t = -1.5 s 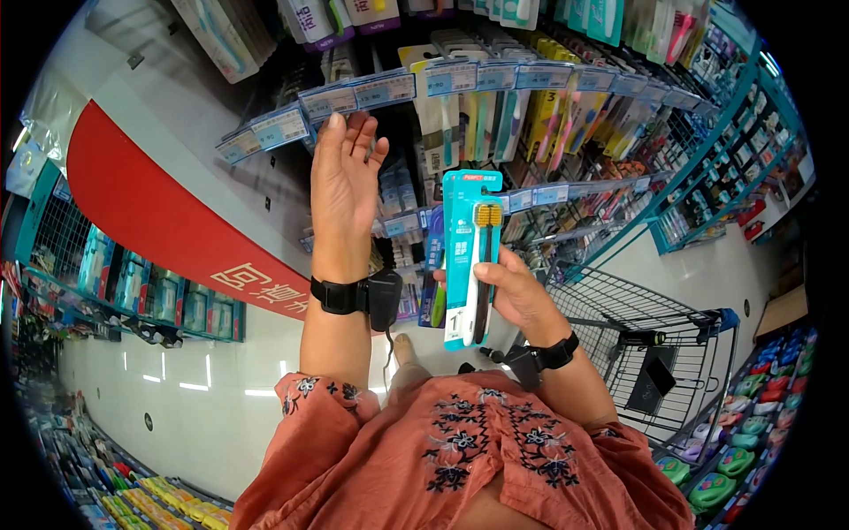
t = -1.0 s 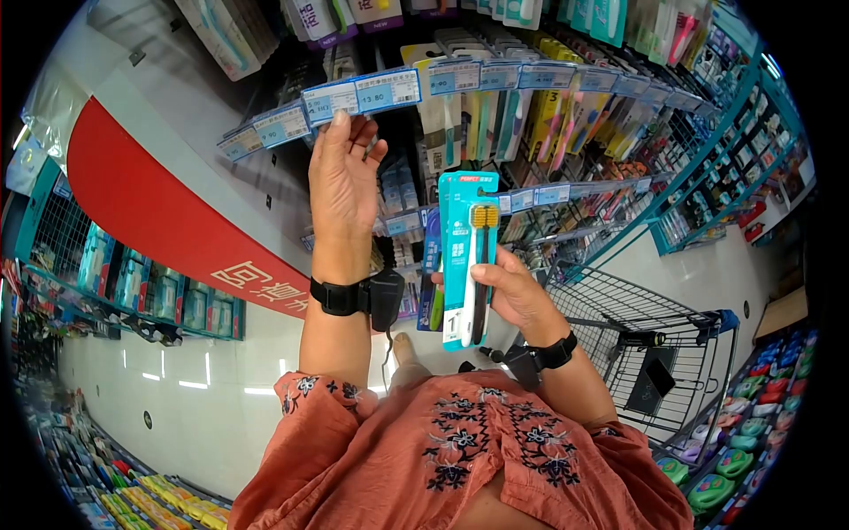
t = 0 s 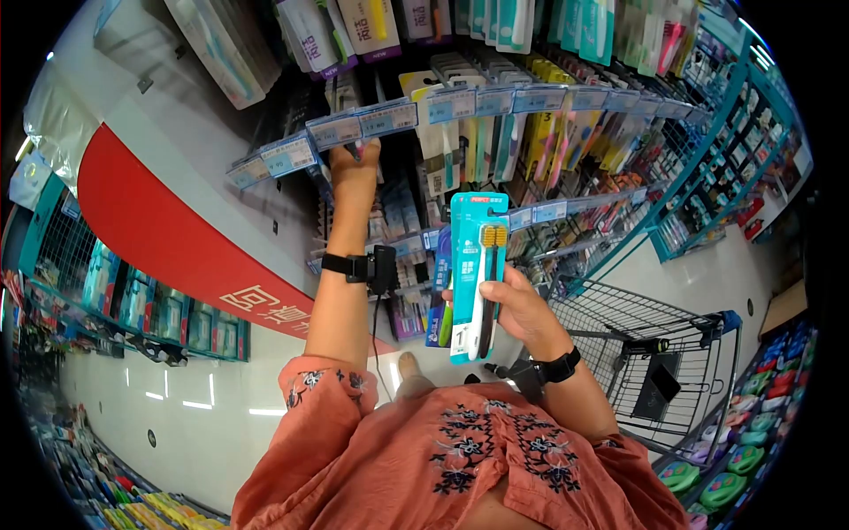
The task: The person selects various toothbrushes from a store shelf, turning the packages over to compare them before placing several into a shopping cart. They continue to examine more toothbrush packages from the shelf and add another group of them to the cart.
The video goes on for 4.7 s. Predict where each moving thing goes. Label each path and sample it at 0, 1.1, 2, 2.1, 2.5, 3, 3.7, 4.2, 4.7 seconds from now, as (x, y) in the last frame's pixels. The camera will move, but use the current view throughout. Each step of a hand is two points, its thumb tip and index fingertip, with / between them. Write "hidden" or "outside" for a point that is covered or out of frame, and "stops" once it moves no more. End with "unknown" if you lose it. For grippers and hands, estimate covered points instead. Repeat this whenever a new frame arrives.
teal twin-toothbrush packs: (476, 277) (484, 278) (483, 287) (484, 286) (482, 288) (485, 291) (487, 294) (478, 304) (476, 302)
green toothbrush in blue pack: (442, 288) (449, 292) (448, 302) (447, 301) (447, 302) (450, 305) (451, 310) (444, 319) (443, 318)
pink toothbrush in white pack: (353, 139) (388, 205) (377, 219) (378, 219) (380, 227) (381, 230) (376, 262) (362, 289) (365, 286)
left hand: (373, 139)/(355, 138) (375, 187)/(384, 196) (362, 200)/(371, 193) (364, 203)/(371, 195) (366, 211)/(373, 201) (366, 212)/(376, 202) (346, 225)/(393, 224) (331, 234)/(384, 237) (342, 232)/(389, 239)
right hand: (483, 285)/(463, 258) (493, 285)/(469, 260) (492, 295)/(467, 270) (491, 294)/(466, 269) (492, 296)/(466, 271) (494, 298)/(468, 272) (494, 300)/(470, 279) (485, 311)/(461, 288) (484, 310)/(460, 285)

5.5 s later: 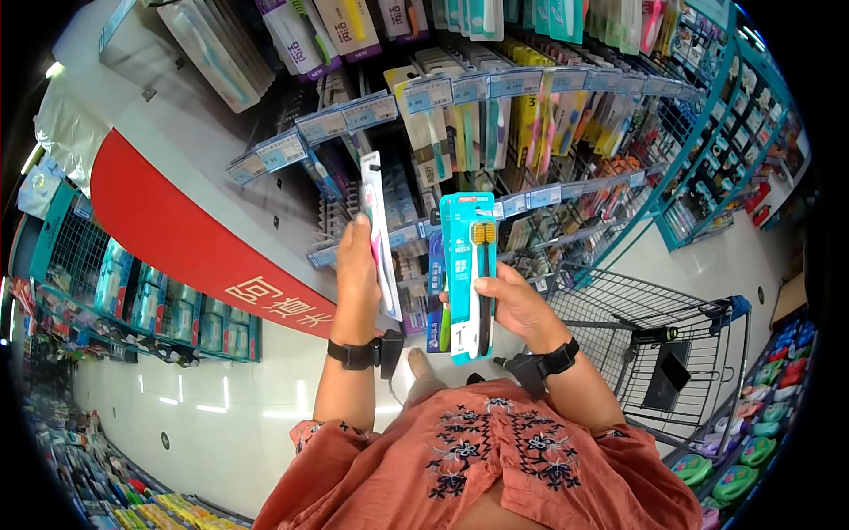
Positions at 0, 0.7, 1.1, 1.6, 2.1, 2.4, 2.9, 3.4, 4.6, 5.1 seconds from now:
teal twin-toothbrush packs: (468, 277) (482, 265) (488, 268) (489, 279) (486, 267) (476, 262) (458, 248) (464, 233) (479, 217) (440, 233)
green toothbrush in blue pack: (439, 291) (448, 280) (453, 280) (455, 294) (447, 280) (439, 275) (423, 264) (405, 247) (479, 241) (456, 240)
pink toothbrush in white pack: (381, 237) (375, 221) (424, 259) (376, 242) (380, 210) (379, 216) stops
left hand: (358, 213)/(375, 229) (352, 200)/(366, 204) (409, 238)/(415, 242) (364, 215)/(370, 217) (372, 186)/(373, 184) (371, 184)/(371, 180) (424, 250)/(435, 244) (394, 239)/(403, 237) (463, 234)/(460, 234) (325, 148)/(310, 137)
right hand: (480, 281)/(456, 259) (492, 270)/(465, 250) (500, 271)/(472, 252) (502, 281)/(473, 264) (497, 268)/(472, 250) (486, 262)/(461, 245) (467, 244)/(448, 231) (464, 237)/(459, 222) (470, 234)/(465, 226) (453, 240)/(440, 235)

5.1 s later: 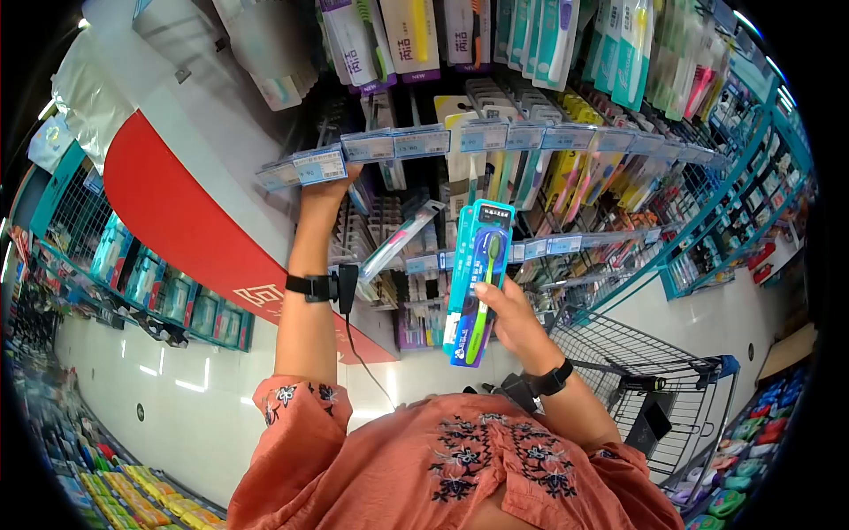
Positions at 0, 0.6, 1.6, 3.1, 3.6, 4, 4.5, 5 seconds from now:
teal twin-toothbrush packs: (467, 274) (466, 272) (467, 278) (466, 283) (462, 282) (456, 288) (440, 284) (431, 282)
green toothbrush in blue pack: (482, 284) (480, 284) (480, 290) (480, 292) (476, 292) (474, 298) (458, 295) (450, 292)
left hand: (359, 163)/(345, 149) (351, 161)/(346, 143) (352, 157)/(343, 144) (359, 156)/(350, 139) (315, 153)/(315, 146) (324, 138)/(324, 125) (310, 138)/(322, 127) (324, 154)/(342, 146)
right hand: (480, 285)/(465, 275) (477, 281)/(466, 272) (478, 287)/(467, 277) (477, 292)/(466, 284) (474, 291)/(463, 283) (468, 301)/(459, 286) (452, 298)/(443, 282) (444, 292)/(435, 280)

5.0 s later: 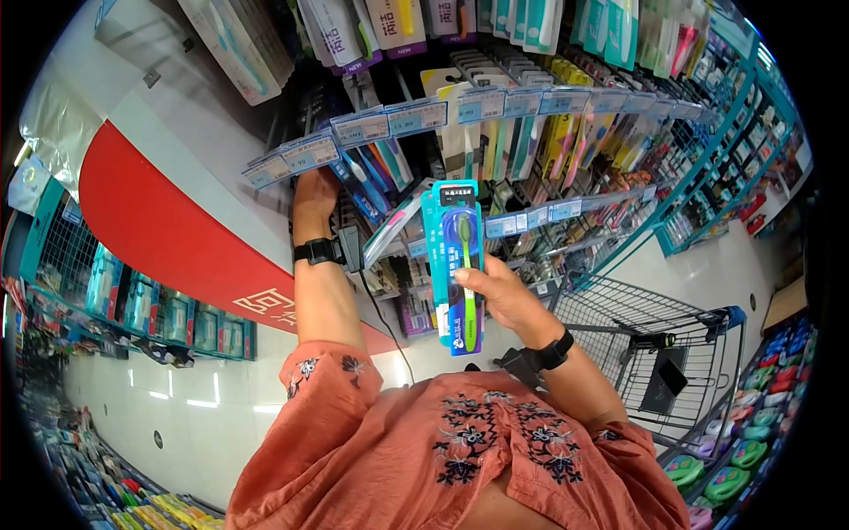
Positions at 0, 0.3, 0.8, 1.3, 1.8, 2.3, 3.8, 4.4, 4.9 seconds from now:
teal twin-toothbrush packs: (442, 262) (441, 264) (437, 266) (430, 251) (412, 225) (415, 227) (388, 201) (381, 189) (377, 187)
green toothbrush in blue pack: (463, 270) (462, 271) (458, 274) (452, 257) (427, 224) (432, 226) (414, 201) (407, 191) (400, 190)
bunch of blue toothbrush packs: (363, 184) (364, 184) (369, 182) (370, 176) (362, 185) (363, 190) (358, 200) (354, 199) (348, 195)
left hand: (309, 145)/(327, 134) (330, 149)/(332, 135) (329, 145)/(335, 134) (327, 142)/(338, 131) (322, 147)/(331, 134) (326, 150)/(328, 138) (326, 144)/(334, 136) stops
right hand: (458, 271)/(445, 260) (458, 272)/(445, 262) (453, 274)/(440, 265) (447, 256)/(436, 248) (412, 218)/(415, 213) (425, 216)/(414, 215) (403, 169)/(386, 179) (397, 165)/(376, 173) (393, 164)/(375, 175)

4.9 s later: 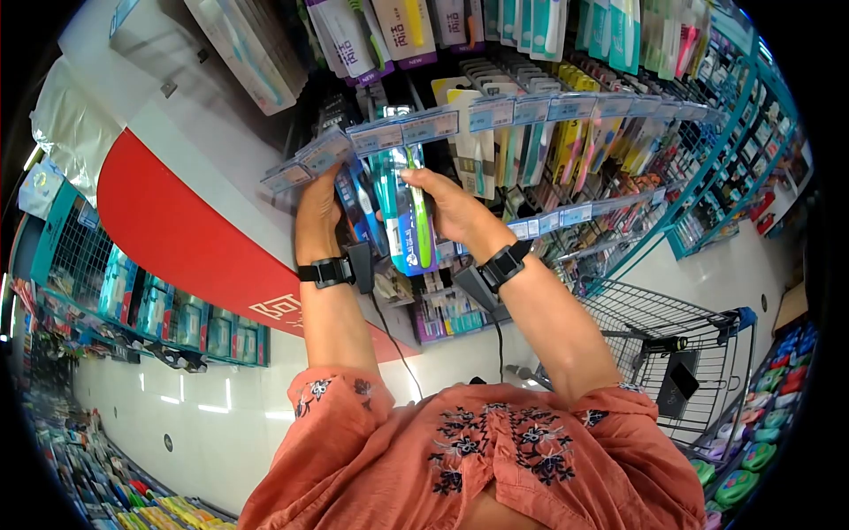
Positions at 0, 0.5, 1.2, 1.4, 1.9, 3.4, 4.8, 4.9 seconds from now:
teal twin-toothbrush packs: (390, 195) (389, 212) (397, 222) (398, 223) (402, 229) (599, 292) (676, 384) (671, 386)
green toothbrush in blue pack: (413, 197) (417, 215) (428, 227) (430, 231) (432, 241) (622, 311) (714, 361) (710, 361)
bunch of blue toothbrush packs: (362, 203) (363, 223) (370, 233) (373, 236) (373, 239) (582, 301) (692, 358) (685, 363)
left hand: (339, 151)/(335, 140) (347, 167)/(344, 152) (352, 175)/(351, 155) (353, 181)/(349, 157) (350, 185)/(350, 161) (560, 247)/(561, 246) (664, 356)/(657, 361) (659, 362)/(652, 366)
right hand: (406, 172)/(388, 184) (410, 192)/(390, 201) (421, 208)/(397, 214) (423, 217)/(401, 213) (424, 224)/(402, 221) (603, 303)/(591, 289) (673, 376)/(670, 382) (670, 378)/(666, 385)

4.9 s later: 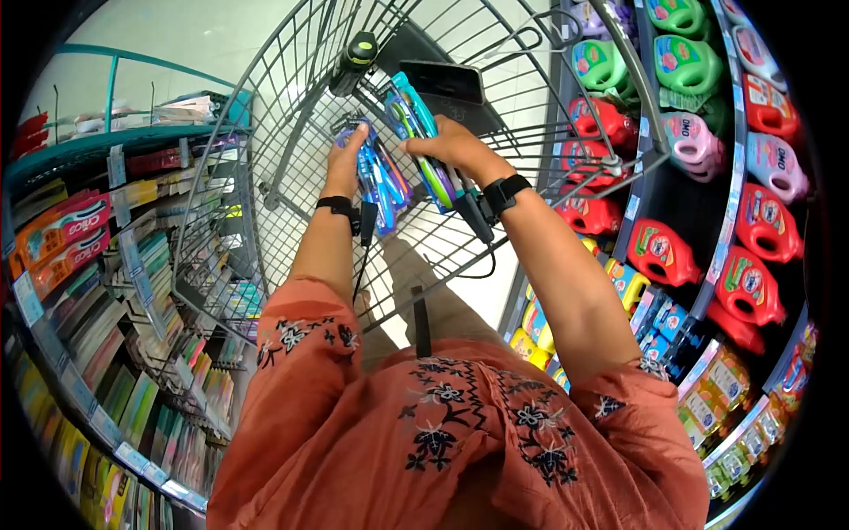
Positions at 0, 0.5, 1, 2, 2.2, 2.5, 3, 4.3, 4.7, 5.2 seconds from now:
teal twin-toothbrush packs: (426, 135) (422, 126) (421, 129) (418, 137) (415, 141) (410, 142) (400, 144) (391, 134) stops
green toothbrush in blue pack: (422, 151) (407, 115) (407, 119) (374, 114) (374, 114) (374, 114) hidden hidden hidden hidden
bunch of blue toothbrush packs: (378, 175) (387, 134) (384, 114) (377, 137) (369, 130) (369, 130) (369, 130) hidden hidden hidden
left hand: (364, 126)/(368, 131) (388, 116)/(380, 127) (372, 113)/(382, 127) (382, 136)/(379, 145) (380, 144)/(377, 156) (391, 133)/(389, 141) (383, 141)/(384, 148) (195, 439)/(197, 395) outside (214, 525)/(205, 526)
right hand: (404, 145)/(417, 137) (407, 143)/(428, 129) (403, 148)/(430, 131) (415, 142)/(429, 128) (416, 145)/(429, 130) (411, 149)/(420, 132) (415, 143)/(416, 129) (221, 417)/(222, 390) outside/(214, 521) outside

